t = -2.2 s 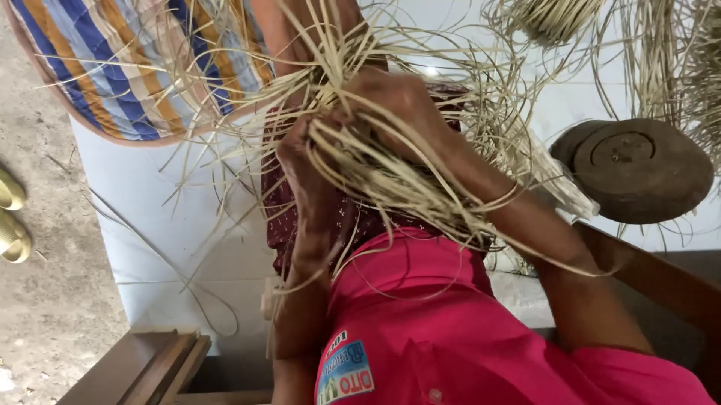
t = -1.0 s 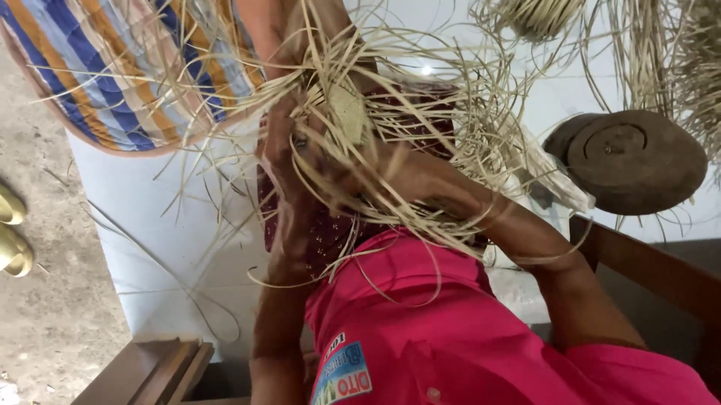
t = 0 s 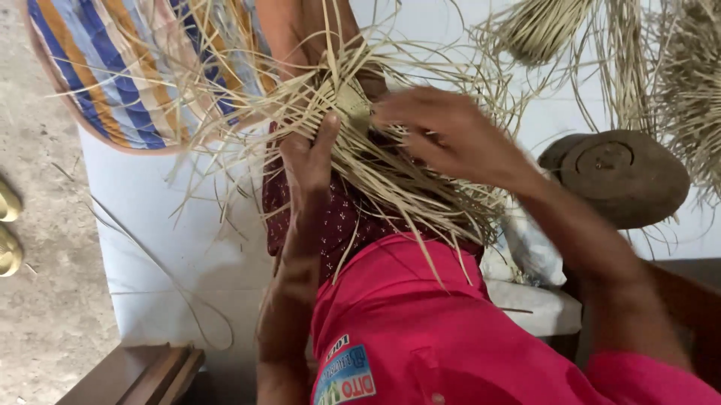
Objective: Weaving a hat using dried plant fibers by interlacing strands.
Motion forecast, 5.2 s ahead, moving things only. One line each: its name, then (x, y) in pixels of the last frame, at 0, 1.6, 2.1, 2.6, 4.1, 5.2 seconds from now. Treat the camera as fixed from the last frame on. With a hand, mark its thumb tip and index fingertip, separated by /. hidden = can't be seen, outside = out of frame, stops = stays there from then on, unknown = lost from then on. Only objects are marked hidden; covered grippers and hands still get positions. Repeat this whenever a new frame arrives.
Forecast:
left hand: (336, 119)/(323, 159) (340, 102)/(335, 116) (315, 139)/(305, 150) (289, 131)/(303, 112) (321, 142)/(322, 148) (321, 138)/(324, 149)
right hand: (404, 135)/(377, 121) (326, 80)/(330, 79) (294, 185)/(303, 195) (360, 160)/(373, 121) (358, 168)/(375, 150) (329, 123)/(324, 130)

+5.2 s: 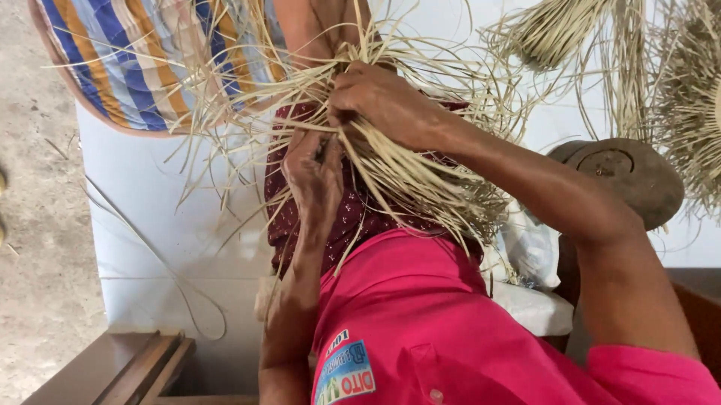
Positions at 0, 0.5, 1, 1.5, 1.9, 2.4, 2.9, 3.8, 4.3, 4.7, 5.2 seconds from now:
left hand: (337, 132)/(340, 143) (316, 124)/(328, 126) (329, 124)/(321, 115) (333, 131)/(331, 127) (332, 129)/(336, 126) (336, 133)/(335, 128) (339, 129)/(338, 120) (343, 127)/(343, 125) (345, 121)/(343, 121) (343, 123)/(342, 116) (347, 121)/(340, 116)
right hand: (346, 119)/(340, 125) (352, 137)/(350, 134) (355, 126)/(344, 132) (351, 109)/(336, 111) (351, 131)/(344, 133) (341, 104)/(333, 99) (336, 108)/(341, 111) (354, 102)/(352, 96) (343, 100)/(348, 104) (350, 92)/(347, 103) (346, 106)/(344, 99)

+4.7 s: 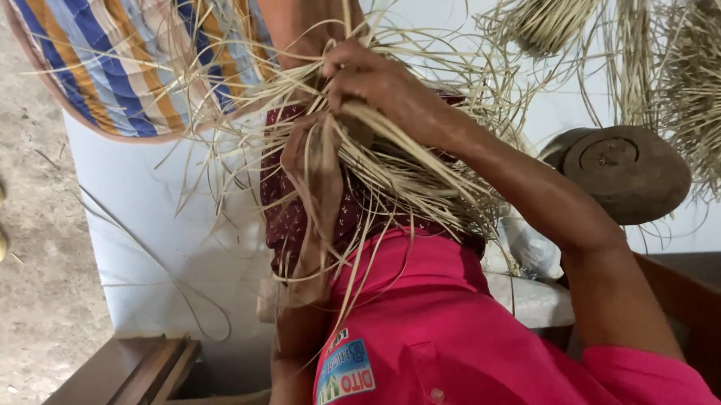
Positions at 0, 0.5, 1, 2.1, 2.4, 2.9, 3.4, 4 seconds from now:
left hand: (333, 123)/(331, 116) (336, 122)/(329, 116) (334, 126)/(332, 115) (326, 98)/(343, 106) (335, 104)/(348, 108) (338, 106)/(344, 102) (337, 109)/(337, 102) (314, 103)/(320, 106)
right hand: (336, 92)/(333, 104) (333, 107)/(330, 100) (334, 91)/(332, 95) (350, 110)/(338, 89) (330, 43)/(327, 50) (352, 117)/(342, 121) (289, 1)/(295, 20) (343, 96)/(352, 83)

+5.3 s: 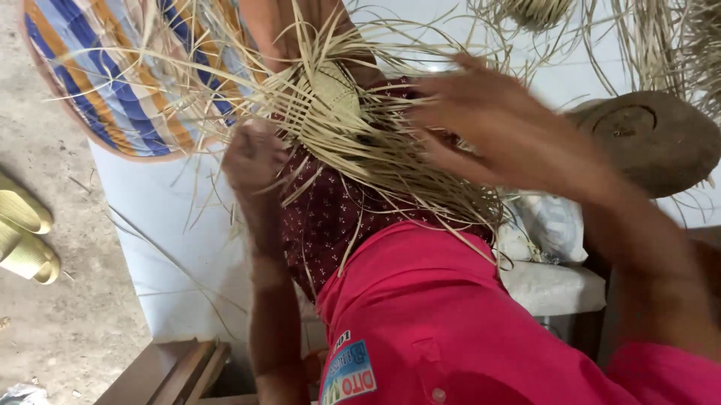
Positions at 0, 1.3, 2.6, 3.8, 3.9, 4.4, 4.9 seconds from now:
partly woven straw hat with loose strands: (327, 107) (326, 96) (333, 98) (344, 98) (344, 95) (337, 102) (334, 98)
left hand: (264, 126)/(272, 129) (298, 105)/(310, 141) (314, 80)/(321, 78) (321, 100)/(317, 106) (310, 110)/(312, 116) (316, 124)/(322, 125) (322, 126)/(324, 133)
right hand: (438, 151)/(419, 122) (344, 141)/(327, 108) (216, 181)/(177, 181) (343, 143)/(362, 106) (344, 137)/(365, 102) (348, 146)/(365, 120) (336, 111)/(321, 118)

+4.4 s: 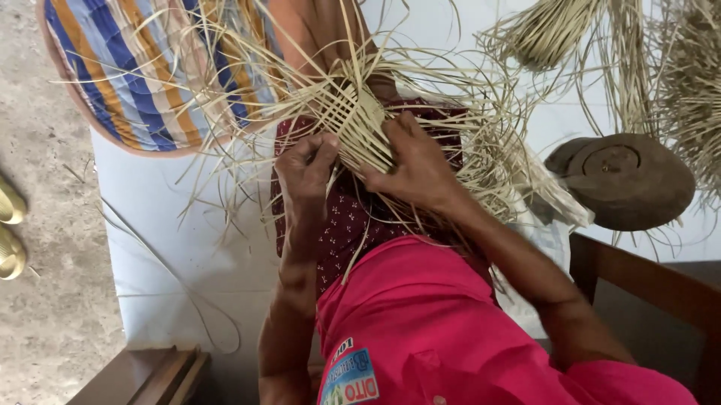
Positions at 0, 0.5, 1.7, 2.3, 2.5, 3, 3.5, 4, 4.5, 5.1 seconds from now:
left hand: (337, 138)/(342, 140) (340, 140)/(341, 147) (324, 131)/(315, 125) (331, 137)/(330, 136) (327, 133)/(327, 127) (326, 135)/(328, 131) (329, 140)/(331, 131) (320, 163)/(326, 125) (340, 138)/(332, 122) (332, 127)/(332, 122)
right hand: (363, 162)/(382, 139) (353, 127)/(338, 132) (343, 140)/(347, 140) (340, 132)/(335, 132) (339, 138)/(339, 137) (356, 135)/(336, 141) (331, 128)/(332, 126) (326, 105)/(320, 100) (319, 102)/(325, 104) (342, 118)/(341, 111)

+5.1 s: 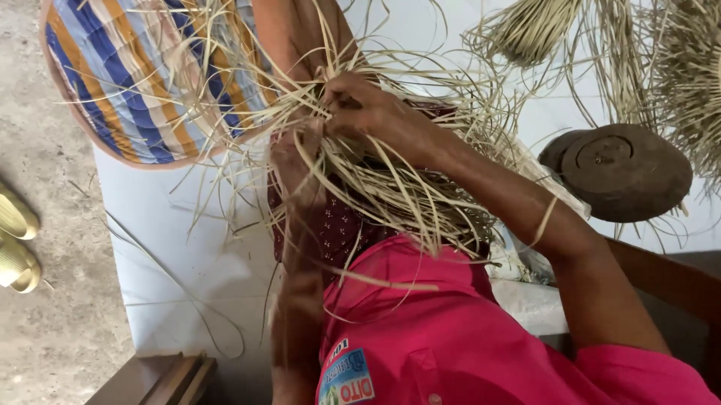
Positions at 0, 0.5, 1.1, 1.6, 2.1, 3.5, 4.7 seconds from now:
partly woven straw hat with loose strands: (340, 124) (338, 120) (340, 121) (335, 120) (335, 123) (319, 128) (329, 121)
left hand: (323, 130)/(323, 125) (327, 122)/(329, 109) (323, 123)/(331, 118) (322, 117)/(334, 118) (311, 116)/(322, 114) (142, 120)/(159, 133) (188, 180)/(196, 179)
right hand: (331, 121)/(330, 113) (311, 101)/(316, 105) (323, 99)/(329, 106) (336, 118)/(341, 126) (314, 85)/(311, 82) (557, 245)/(538, 250) (507, 43)/(504, 44)

